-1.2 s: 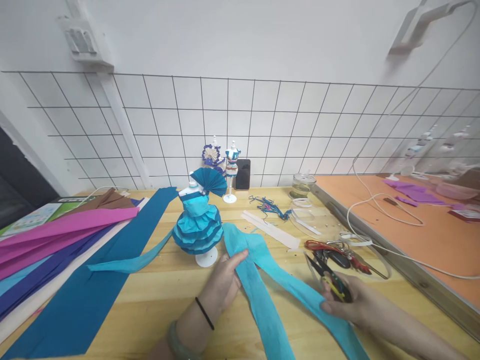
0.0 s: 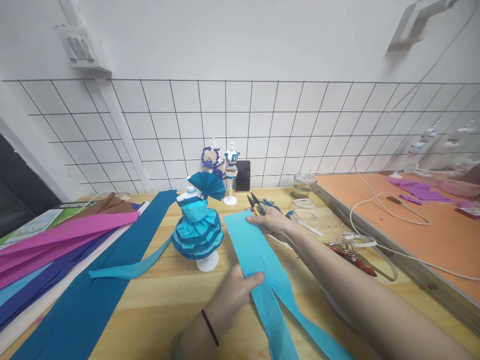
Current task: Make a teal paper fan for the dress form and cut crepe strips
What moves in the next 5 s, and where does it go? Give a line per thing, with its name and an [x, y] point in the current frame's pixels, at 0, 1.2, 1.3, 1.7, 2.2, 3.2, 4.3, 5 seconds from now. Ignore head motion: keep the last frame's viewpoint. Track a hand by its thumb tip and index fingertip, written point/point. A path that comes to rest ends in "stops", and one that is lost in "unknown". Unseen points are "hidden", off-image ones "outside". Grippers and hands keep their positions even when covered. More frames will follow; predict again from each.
black and yellow thread snips: [257, 207] [293, 318] [292, 315] [286, 310] [282, 302] [281, 299] [282, 303] [280, 299]
turquoise crepe paper strip: [269, 312] [268, 327] [268, 327] [268, 327] [269, 327] [272, 328] stops
turquoise crepe paper strip: [300, 318] hidden hidden hidden [311, 359] [307, 356] outside [309, 358]
right hand: [248, 215]/[251, 214] [286, 290]/[278, 322] [283, 288]/[275, 318] [279, 283]/[270, 308] [277, 280]/[271, 306] [277, 281]/[276, 307] stops

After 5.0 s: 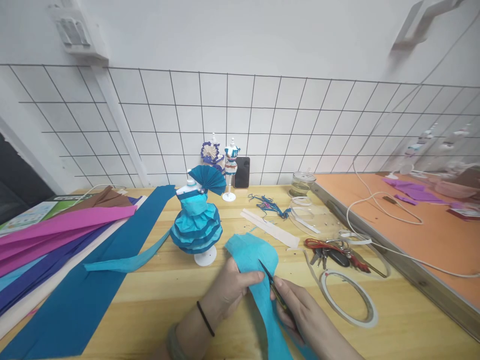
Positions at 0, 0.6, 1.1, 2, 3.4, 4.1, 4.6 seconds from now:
left hand: [269, 276]/[267, 264] [259, 263]/[257, 256] [263, 267]/[259, 256] [269, 276]/[268, 261] [262, 265]/[258, 254] [269, 273]/[263, 260] [258, 257]/[259, 255]
right hand: [274, 274]/[272, 301] [274, 278]/[273, 304] [276, 280]/[273, 307] [272, 275]/[283, 311] [273, 280]/[284, 312] [272, 276]/[283, 309] [270, 270]/[280, 310]

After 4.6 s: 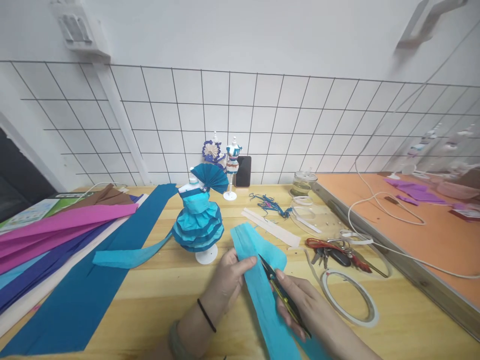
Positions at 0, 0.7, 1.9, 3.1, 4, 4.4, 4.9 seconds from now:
black and yellow thread snips: [282, 293] [305, 253] [281, 287] [266, 272] [266, 272] [266, 269] [266, 268]
turquoise crepe paper strip: [313, 347] [301, 330] [318, 345] [316, 344] [316, 346] [314, 341] [313, 340]
left hand: [260, 256]/[261, 253] [250, 248]/[253, 241] [245, 243]/[254, 243] [245, 246]/[251, 248] [247, 246]/[254, 247] [248, 247]/[256, 250] [247, 248]/[256, 251]
right hand: [272, 268]/[281, 309] [302, 239]/[287, 256] [275, 271]/[271, 297] [264, 258]/[261, 281] [263, 256]/[263, 280] stops

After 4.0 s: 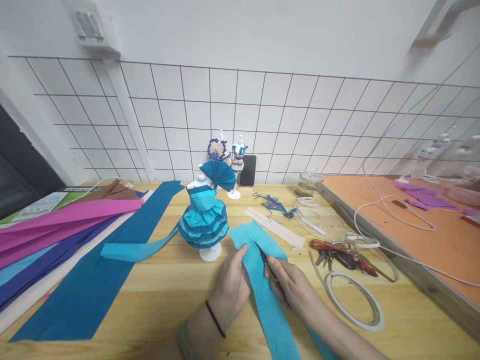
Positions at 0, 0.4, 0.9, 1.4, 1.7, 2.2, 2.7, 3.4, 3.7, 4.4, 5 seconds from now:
black and yellow thread snips: [271, 271] [270, 267] [270, 267] [268, 271] [268, 272] [265, 267] [265, 267] [265, 264] [264, 268] [261, 268] [259, 266]
left hand: [252, 244]/[259, 246] [253, 245]/[262, 248] [252, 246]/[261, 249] [251, 245]/[256, 248] [250, 244]/[256, 246] [252, 246]/[256, 249] [252, 246]/[258, 251] [252, 247]/[259, 255] [249, 243]/[253, 246] [250, 246]/[255, 249] [249, 247]/[254, 255]

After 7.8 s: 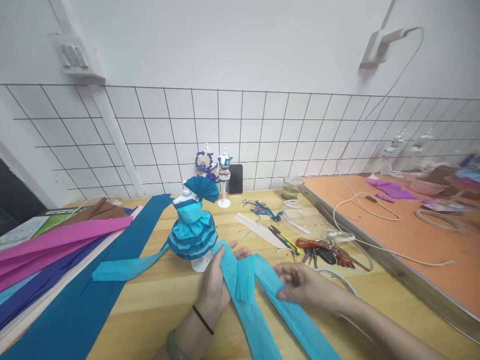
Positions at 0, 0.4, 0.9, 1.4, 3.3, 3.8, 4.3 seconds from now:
turquoise crepe paper strip: [253, 322] [255, 325] [249, 315] [239, 286] [308, 292] [275, 330] [255, 335]
turquoise crepe paper strip: [294, 315] [288, 321] [295, 246] hidden [255, 212] stops
left hand: [228, 246]/[236, 243] [227, 247]/[234, 243] [227, 248]/[234, 245] [230, 247]/[238, 248] [270, 358]/[284, 355] outside outside/[136, 352]

